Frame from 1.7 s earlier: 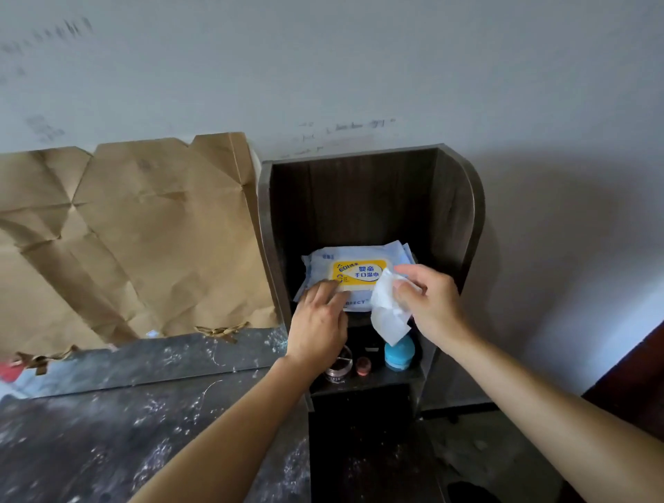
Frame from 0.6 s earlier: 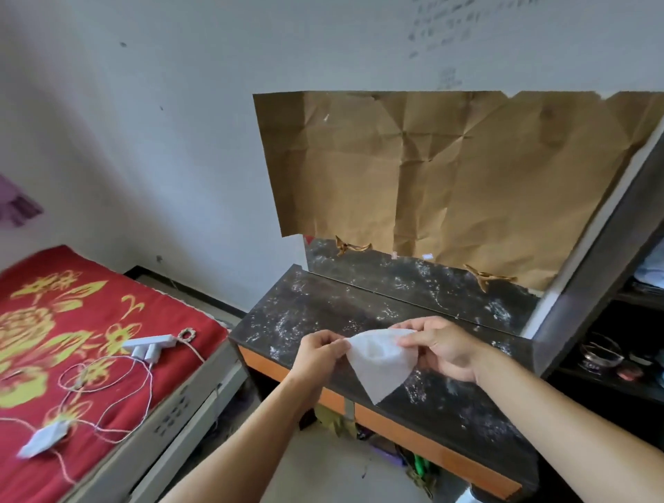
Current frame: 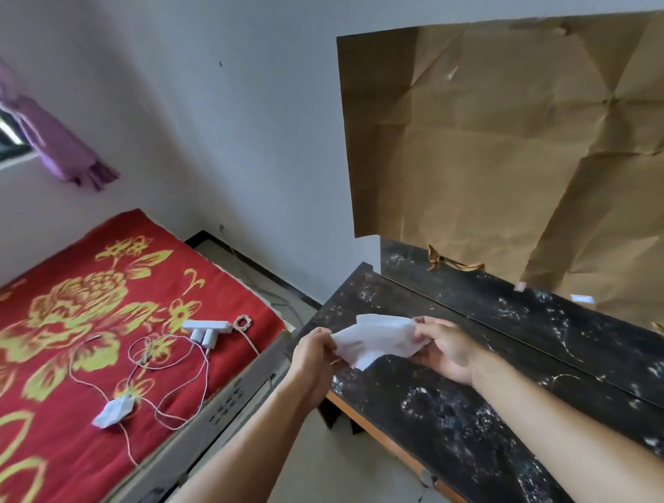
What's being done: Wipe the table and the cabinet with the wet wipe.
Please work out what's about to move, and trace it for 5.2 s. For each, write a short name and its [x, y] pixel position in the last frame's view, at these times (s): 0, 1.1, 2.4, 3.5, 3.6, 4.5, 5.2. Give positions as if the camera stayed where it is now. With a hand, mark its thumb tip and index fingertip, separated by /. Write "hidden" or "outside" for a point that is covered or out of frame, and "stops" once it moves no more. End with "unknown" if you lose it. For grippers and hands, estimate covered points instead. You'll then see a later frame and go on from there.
white wet wipe: [379, 338] [338, 311] [345, 294] [362, 287] [357, 287] [358, 316] [376, 301]
left hand: [335, 354]/[333, 346] [304, 297]/[318, 282] [305, 313]/[307, 328] [306, 313]/[309, 327] [305, 314]/[307, 327] [317, 290]/[317, 299] [352, 276]/[344, 283]
right hand: [408, 332]/[402, 329] [364, 313]/[369, 315] [340, 299]/[341, 297] [365, 308]/[363, 291] [360, 292]/[360, 289] [357, 323]/[357, 312] [372, 313]/[370, 306]

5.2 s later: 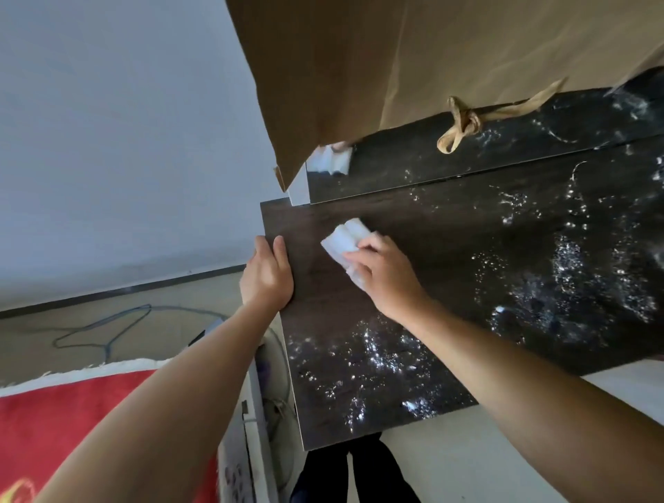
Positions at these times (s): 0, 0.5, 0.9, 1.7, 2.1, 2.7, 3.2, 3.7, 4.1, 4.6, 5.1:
white wet wipe: [352, 247] [384, 312] [354, 333] [300, 404] [358, 417] [424, 394] [388, 388] [371, 381] [346, 376] [439, 348] [396, 288]
left hand: [277, 237]/[272, 256] [289, 244]/[273, 223] [315, 246]/[301, 210] [302, 253]/[295, 214] [308, 252]/[293, 218] [318, 277]/[302, 244] [321, 275]/[306, 242] [320, 272]/[307, 242] [317, 272]/[305, 241] [322, 285]/[305, 255] [329, 292]/[310, 261]
right hand: [363, 269]/[350, 261] [402, 332]/[382, 314] [377, 365]/[349, 339] [328, 431]/[301, 406] [384, 462]/[359, 415] [433, 436]/[417, 394] [406, 431]/[381, 395] [386, 396]/[368, 377] [365, 400]/[344, 371] [428, 367]/[425, 337] [406, 317]/[393, 282]

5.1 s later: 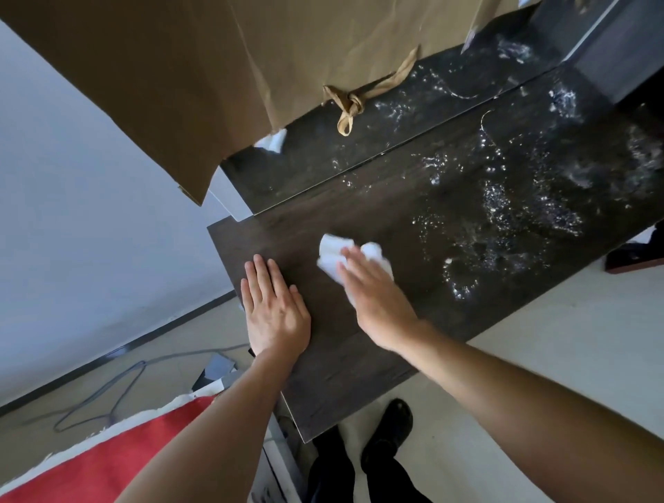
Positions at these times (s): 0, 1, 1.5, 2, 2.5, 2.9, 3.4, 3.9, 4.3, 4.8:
white wet wipe: [351, 263] [304, 212] [393, 169] [406, 188] [415, 215] [425, 166] [413, 208] [428, 243] [438, 222] [496, 292]
left hand: [289, 285]/[266, 262] [287, 281]/[264, 261] [287, 281]/[264, 262] [285, 281]/[262, 263] [348, 309]/[327, 294] [375, 310]/[347, 297] [375, 318]/[347, 304] [374, 320]/[345, 304] [374, 321]/[348, 303] [376, 329]/[348, 312]
right hand: [366, 286]/[347, 259] [304, 217]/[301, 211] [392, 192]/[378, 167] [411, 195]/[404, 202] [417, 219]/[415, 218] [422, 171]/[418, 168] [422, 210]/[407, 208] [441, 246]/[423, 234] [449, 242]/[432, 223] [503, 308]/[486, 289]

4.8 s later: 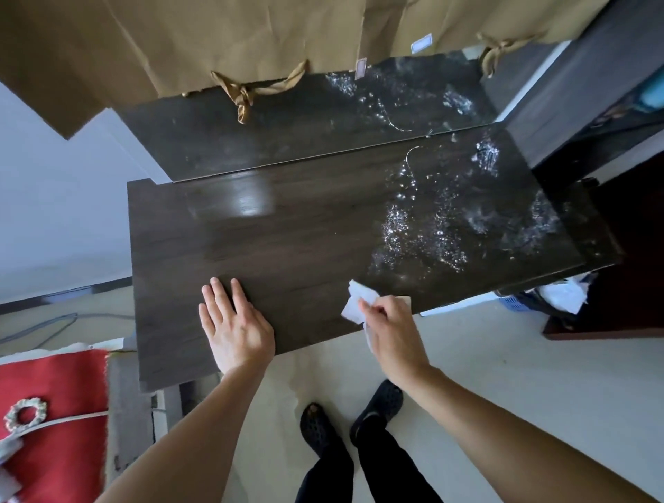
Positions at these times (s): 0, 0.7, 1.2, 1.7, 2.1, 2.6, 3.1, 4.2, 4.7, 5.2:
white wet wipe: [369, 306] [397, 255] [376, 249] [378, 218] [372, 190] [363, 166] [342, 171] [426, 287] [469, 219] [459, 188]
left hand: [246, 308]/[230, 288] [283, 272]/[261, 252] [285, 270]/[263, 251] [285, 268]/[261, 249] [286, 265]/[262, 247] [285, 262]/[262, 245] [287, 259]/[265, 241] [342, 251]/[336, 229] [369, 242]/[354, 223] [370, 241]/[355, 222]
right hand: [372, 323]/[361, 301] [390, 274]/[387, 251] [364, 277]/[368, 248] [365, 251]/[367, 222] [356, 216]/[364, 191] [350, 180]/[357, 161] [343, 185]/[356, 182] [434, 308]/[423, 280] [474, 241]/[460, 215] [464, 206]/[447, 185]

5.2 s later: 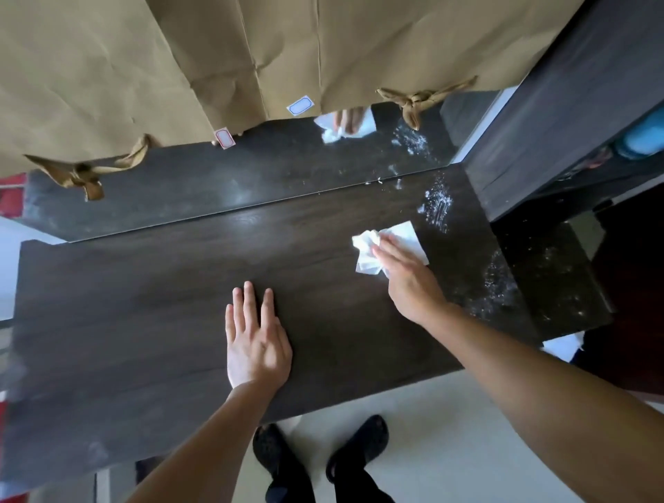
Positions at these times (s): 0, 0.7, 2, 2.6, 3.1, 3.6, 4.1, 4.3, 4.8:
white wet wipe: [388, 249] [347, 241] [300, 231] [294, 222] [316, 280] [277, 253] [452, 354] [383, 359] [443, 346]
left hand: [272, 321]/[263, 293] [272, 323]/[264, 295] [269, 318]/[262, 291] [271, 319]/[264, 292] [267, 320]/[262, 294] [211, 360]/[212, 330] [228, 365]/[230, 335] [283, 348]/[287, 316] [344, 317]/[328, 293]
right hand: [394, 270]/[375, 245] [355, 264]/[331, 242] [297, 232]/[292, 232] [299, 223]/[293, 223] [327, 283]/[315, 275] [290, 259]/[278, 249] [461, 375]/[453, 356] [374, 385]/[370, 364] [443, 354]/[447, 355]

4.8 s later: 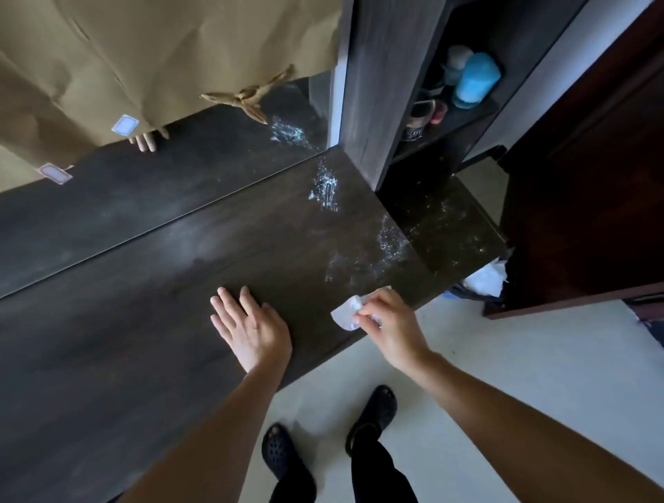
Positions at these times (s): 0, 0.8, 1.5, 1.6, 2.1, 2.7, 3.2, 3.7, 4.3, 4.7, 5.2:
white wet wipe: [358, 309] [386, 240] [377, 233] [363, 246] [342, 265] [354, 219] [343, 172] [337, 160] [317, 206] [268, 198] [338, 165]
left hand: [264, 311]/[244, 294] [272, 301]/[245, 290] [271, 297]/[246, 286] [271, 298]/[247, 287] [272, 301]/[249, 288] [270, 294]/[247, 281] [270, 289]/[249, 274] [268, 278]/[249, 265] stops
right hand: [359, 316]/[364, 316] [387, 247]/[384, 245] [385, 240]/[379, 238] [368, 255]/[363, 253] [346, 288]/[329, 280] [354, 249]/[339, 233] [325, 198]/[333, 177] [302, 171]/[325, 152] [321, 226]/[309, 216] [267, 214]/[260, 206] [326, 186]/[334, 174]

